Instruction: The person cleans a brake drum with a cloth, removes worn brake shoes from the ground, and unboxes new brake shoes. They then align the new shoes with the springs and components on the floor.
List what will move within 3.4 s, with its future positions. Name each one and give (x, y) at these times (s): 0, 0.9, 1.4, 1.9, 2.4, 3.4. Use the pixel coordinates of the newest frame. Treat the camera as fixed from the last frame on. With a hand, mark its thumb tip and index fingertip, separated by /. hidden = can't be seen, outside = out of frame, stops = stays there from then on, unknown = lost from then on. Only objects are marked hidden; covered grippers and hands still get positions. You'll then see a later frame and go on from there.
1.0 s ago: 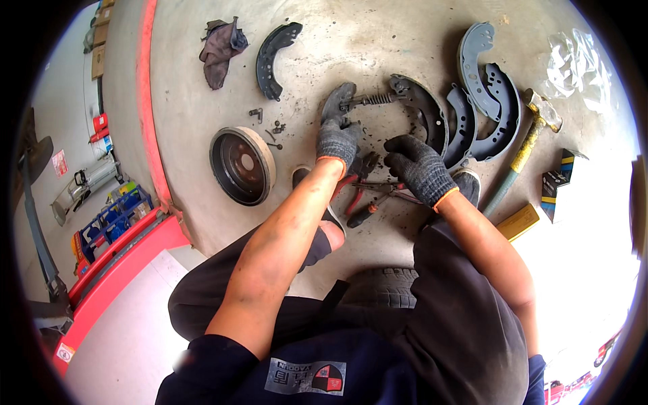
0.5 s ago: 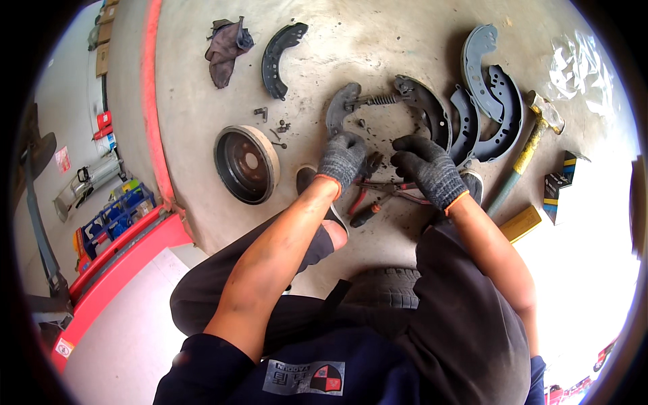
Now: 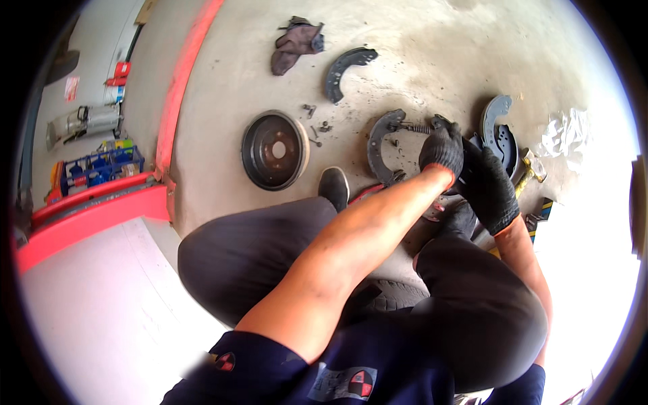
dark work glove with orange cuff: (488, 188) (467, 21) (301, 64) (282, 59) (388, 80) (462, 139)
left hand: (456, 123)/(447, 140) outside outside/(274, 13) outside/(283, 1) outside outside
right hand: (475, 160)/(456, 145) (356, 11)/outside (327, 64)/(320, 53) (398, 9)/(390, 38) (450, 33)/(433, 15) outside

